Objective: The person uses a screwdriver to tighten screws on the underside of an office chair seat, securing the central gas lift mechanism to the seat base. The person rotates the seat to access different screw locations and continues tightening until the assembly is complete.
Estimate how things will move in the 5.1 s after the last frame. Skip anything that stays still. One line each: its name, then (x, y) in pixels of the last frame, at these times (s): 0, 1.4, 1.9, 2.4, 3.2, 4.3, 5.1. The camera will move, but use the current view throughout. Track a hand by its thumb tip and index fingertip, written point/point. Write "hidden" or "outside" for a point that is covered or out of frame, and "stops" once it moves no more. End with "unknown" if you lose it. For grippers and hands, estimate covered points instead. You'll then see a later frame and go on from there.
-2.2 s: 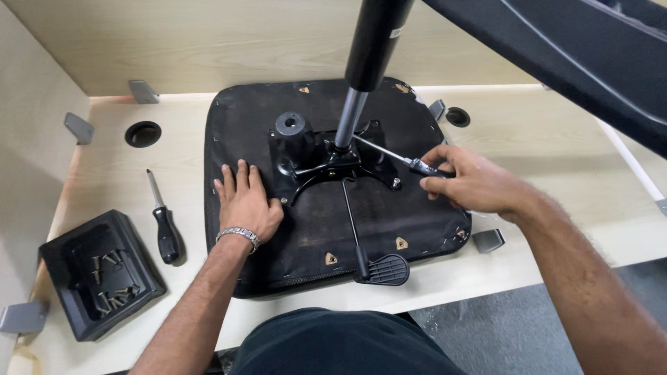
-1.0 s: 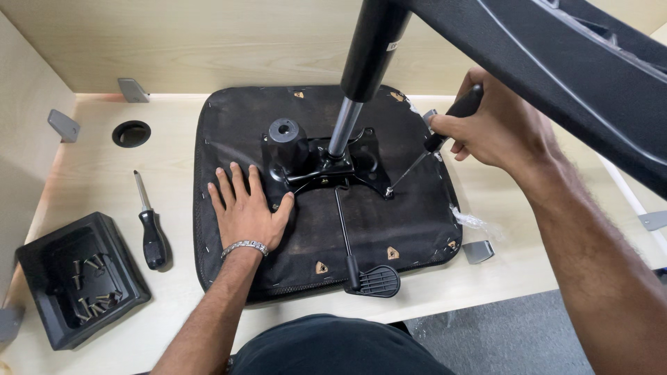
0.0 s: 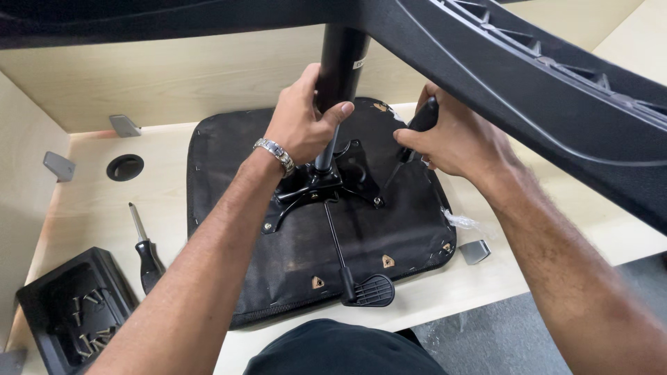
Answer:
long black-handled screwdriver: (406, 152) (420, 142) (420, 144) (423, 148) (416, 145) (389, 142) (393, 148)
left hand: (351, 105)/(337, 76) (282, 229)/(249, 196) (273, 211)/(254, 207) (375, 219)/(374, 193) (363, 217)/(361, 198) (370, 208)/(362, 188) (365, 203)/(360, 188)
right hand: (401, 135)/(425, 119) (416, 111)/(440, 121) (416, 113)/(436, 124) (415, 112)/(439, 128) (415, 113)/(439, 115) (381, 130)/(403, 102) (388, 127)/(432, 124)

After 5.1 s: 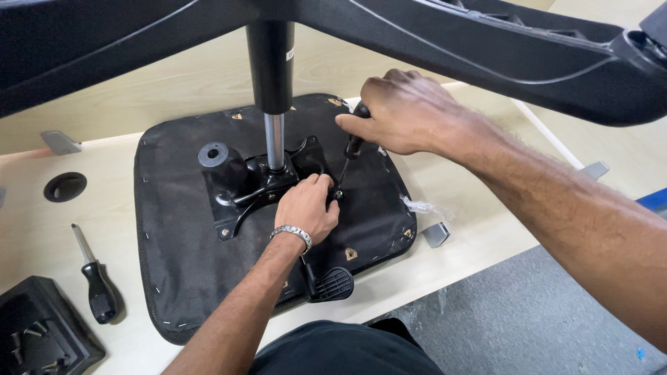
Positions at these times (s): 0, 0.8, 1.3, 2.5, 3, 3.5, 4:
left hand: (334, 203)/(328, 188) (331, 207)/(330, 199) (330, 207)/(330, 197) (335, 207)/(331, 196) (343, 196)/(334, 190) (343, 196)/(337, 185) (346, 189)/(338, 187)
right hand: (345, 125)/(389, 119) (348, 105)/(372, 109) (342, 101)/(366, 109) (332, 143)/(366, 125) (340, 152)/(347, 123) (344, 137)/(363, 108) (340, 131)/(370, 104)

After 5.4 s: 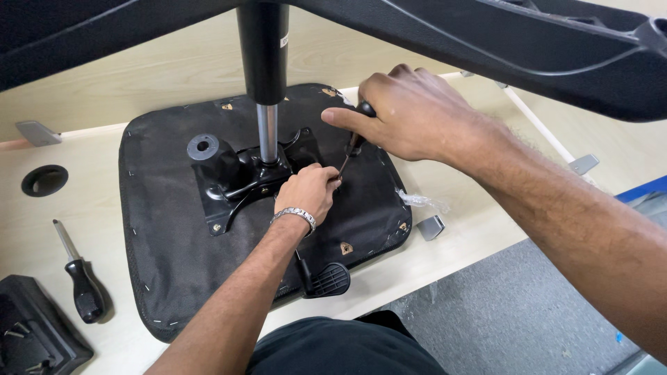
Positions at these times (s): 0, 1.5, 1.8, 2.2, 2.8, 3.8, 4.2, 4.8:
long black-handled screwdriver: (354, 142) (361, 140) (361, 134) (356, 140) (356, 135) (356, 137) (364, 139) (367, 135)
left hand: (338, 181)/(337, 180) (292, 189)/(291, 184) (224, 246)/(220, 248) (219, 256)/(209, 271) (220, 254)/(213, 270) (224, 252)/(217, 269) (226, 252)/(220, 272) (229, 255)/(221, 275)
right hand: (332, 124)/(375, 117) (360, 121)/(369, 92) (354, 113)/(373, 108) (355, 129)/(361, 111) (345, 119)/(363, 104) (341, 109)/(369, 102) (368, 126)/(381, 106) (352, 111)/(379, 104)

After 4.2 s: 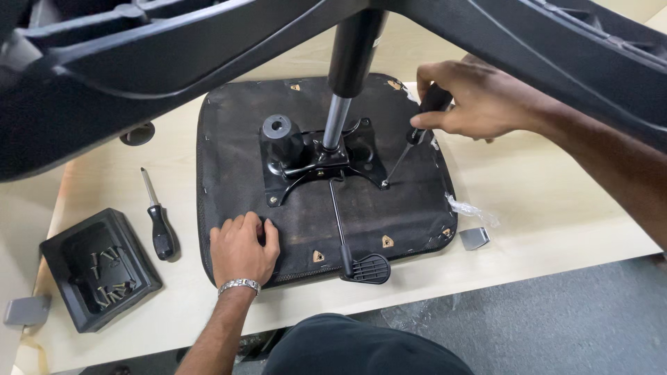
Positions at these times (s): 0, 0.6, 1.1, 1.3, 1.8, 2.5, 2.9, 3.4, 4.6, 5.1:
right hand: (422, 121)/(438, 103) (408, 104)/(436, 100) (409, 116)/(406, 92) (404, 101)/(428, 90) (426, 108)/(454, 100) (423, 105)/(438, 89) (412, 109)/(418, 88) (426, 130)/(422, 103) (416, 123)/(425, 85) (416, 134)/(426, 97)

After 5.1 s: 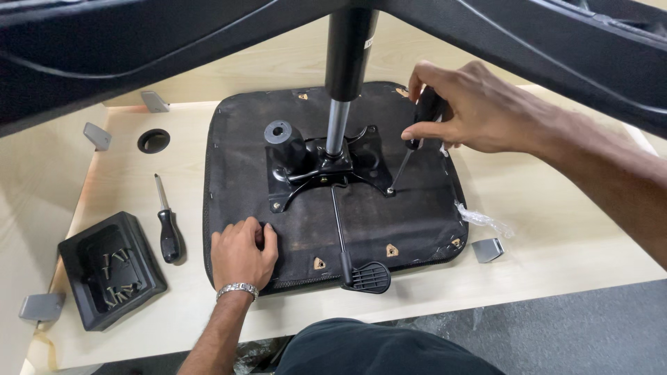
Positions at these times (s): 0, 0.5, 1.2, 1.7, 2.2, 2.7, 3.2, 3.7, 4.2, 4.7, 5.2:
left hand: (268, 227)/(261, 247) (268, 227)/(261, 245) (269, 228)/(262, 246) (270, 229)/(262, 246) (269, 229)/(263, 247) (338, 138)/(305, 113) (356, 78)/(335, 43) (361, 79)/(324, 54) (351, 79)/(326, 46) (349, 79)/(330, 43) (348, 159)/(341, 166)
right hand: (406, 138)/(417, 100) (419, 133)/(444, 107) (407, 102)/(425, 105) (420, 112)/(465, 129) (409, 125)/(414, 100) (398, 133)/(401, 100) (399, 123)/(394, 92) (413, 121)/(403, 91) (405, 120)/(434, 99) (413, 129)/(414, 100) (431, 128)/(427, 98)

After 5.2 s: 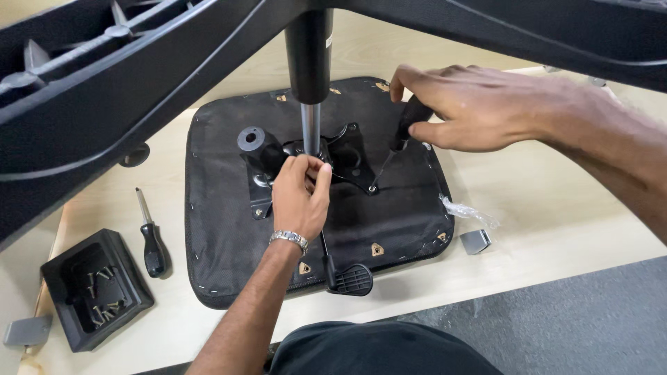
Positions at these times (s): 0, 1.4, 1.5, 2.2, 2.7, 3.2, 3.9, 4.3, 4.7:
long black-handled screwdriver: (399, 140) (385, 126) (384, 118) (402, 114) (391, 136) (398, 134) (413, 124) (408, 118) (401, 131)
left hand: (326, 164)/(320, 171) (416, 134)/(383, 91) (413, 118)/(389, 89) (444, 91)/(414, 106) (408, 73)/(402, 90) (411, 75)/(419, 79) (428, 66)/(435, 116) (457, 105)/(424, 112) (412, 67)/(423, 96)
right hand: (403, 129)/(399, 98) (389, 59)/(403, 115) (421, 58)/(411, 114) (398, 237)/(420, 192) stops

